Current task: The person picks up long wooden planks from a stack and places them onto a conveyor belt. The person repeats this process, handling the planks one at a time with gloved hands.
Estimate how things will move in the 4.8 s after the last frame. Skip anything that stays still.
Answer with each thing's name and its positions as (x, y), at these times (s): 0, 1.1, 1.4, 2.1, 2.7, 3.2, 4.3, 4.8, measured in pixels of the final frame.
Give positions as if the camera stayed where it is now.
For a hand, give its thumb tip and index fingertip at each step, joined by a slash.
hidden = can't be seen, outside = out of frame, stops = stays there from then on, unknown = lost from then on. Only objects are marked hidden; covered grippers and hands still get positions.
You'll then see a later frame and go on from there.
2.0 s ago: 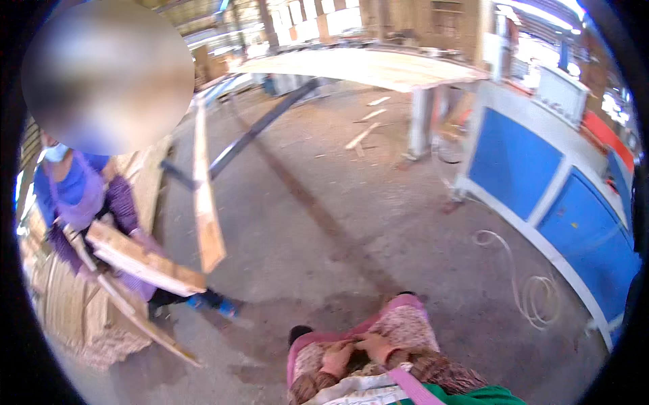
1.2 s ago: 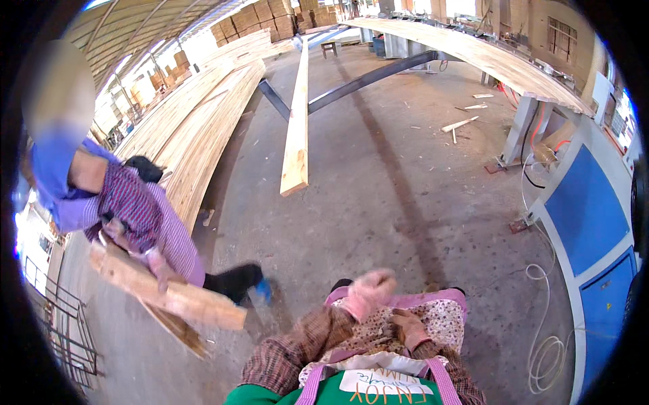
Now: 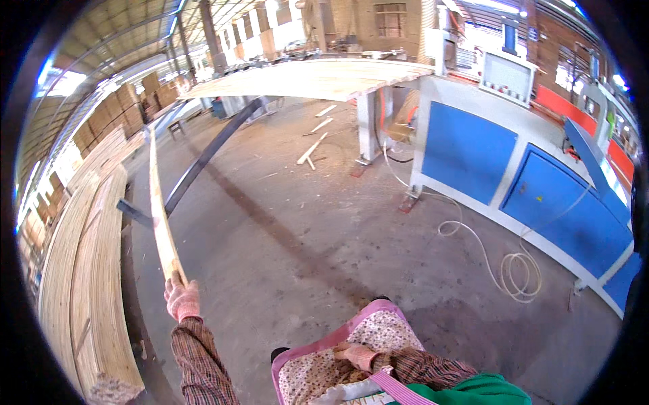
long wooden plank: (160, 218) (153, 217) (148, 226) (148, 224) (151, 219) (153, 218) (161, 214) (157, 219)
right hand: (337, 359)/(332, 353) (339, 355)/(336, 353) (343, 348)/(339, 345) (345, 349)/(340, 346) (341, 351)/(337, 349) (338, 352)/(335, 350) (329, 352)/(328, 351) (338, 353)/(335, 350)

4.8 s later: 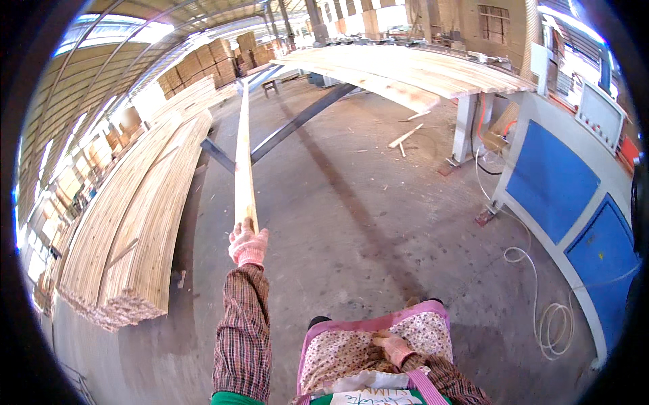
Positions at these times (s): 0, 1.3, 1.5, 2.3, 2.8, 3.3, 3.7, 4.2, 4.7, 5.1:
long wooden plank: (243, 164) (237, 166) (239, 164) (231, 170) (235, 159) (232, 168) stops
long wooden plank: (360, 81) (360, 81) (360, 81) (248, 159) (246, 159) (244, 167) (241, 168) stops
left hand: (262, 232)/(245, 219) (257, 236)/(247, 227) (253, 231)/(245, 227) (275, 227)/(257, 216) (250, 214)/(238, 209) (241, 221)/(231, 215) (230, 220)/(207, 215) (243, 218)/(233, 230) (244, 223)/(239, 231) (240, 226)/(219, 219)

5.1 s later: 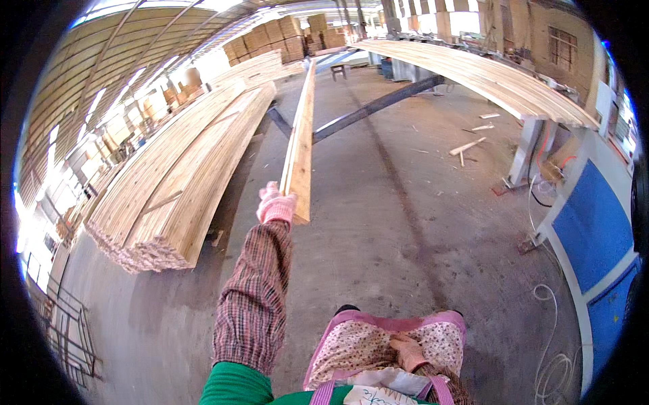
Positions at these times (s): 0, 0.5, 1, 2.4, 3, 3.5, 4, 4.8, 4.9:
long wooden plank: hidden hidden hidden (355, 122) (320, 133) (322, 134) (318, 133) stops
left hand: (294, 198)/(274, 187) (295, 199)/(279, 193) (294, 199)/(278, 194) (289, 192)/(278, 195) (332, 210)/(314, 190) (319, 194)/(317, 184) (301, 191)/(297, 187) (321, 209)/(309, 201) (318, 206)/(306, 197)

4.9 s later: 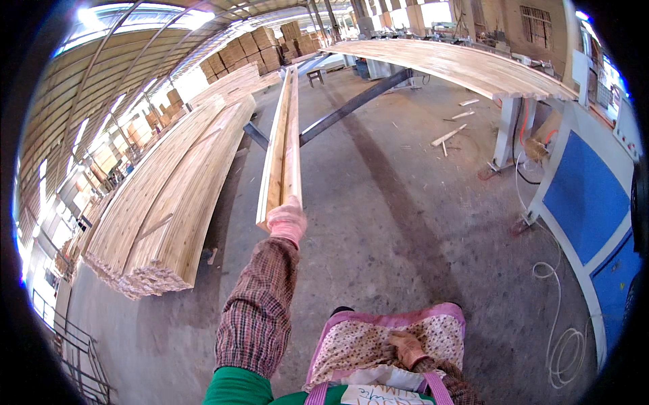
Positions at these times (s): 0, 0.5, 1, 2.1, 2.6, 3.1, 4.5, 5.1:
long wooden plank: (292, 147) (287, 152) (283, 160) (286, 153) (284, 152) stops
left hand: (299, 213)/(287, 205) (284, 205)/(275, 206) (271, 188)/(252, 181) (273, 205)/(261, 196) (273, 205)/(260, 197) (275, 206)/(261, 198) (270, 199)/(263, 199) (270, 199)/(262, 199)

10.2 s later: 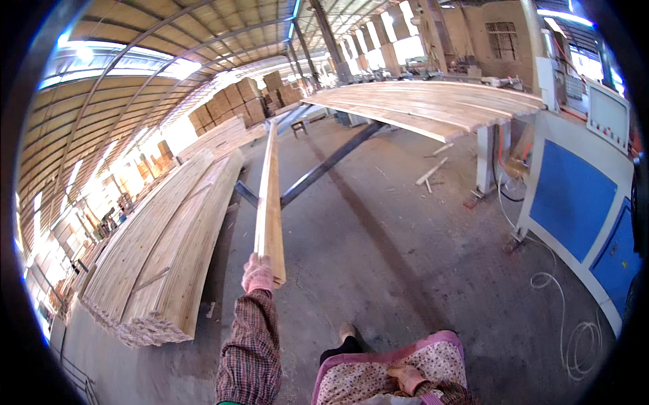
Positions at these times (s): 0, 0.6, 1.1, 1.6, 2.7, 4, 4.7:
long wooden plank: (274, 205) (304, 204) (304, 204) (288, 203) (275, 209) stops
long wooden plank: (383, 115) (383, 115) (383, 115) (383, 115) (383, 115) (285, 207) (287, 204)
left hand: (266, 258)/(254, 256) (413, 210)/(399, 167) (358, 221)/(336, 190) (289, 263)/(280, 251) (303, 260)/(287, 235) (294, 262)/(301, 270) (310, 259)/(296, 241)

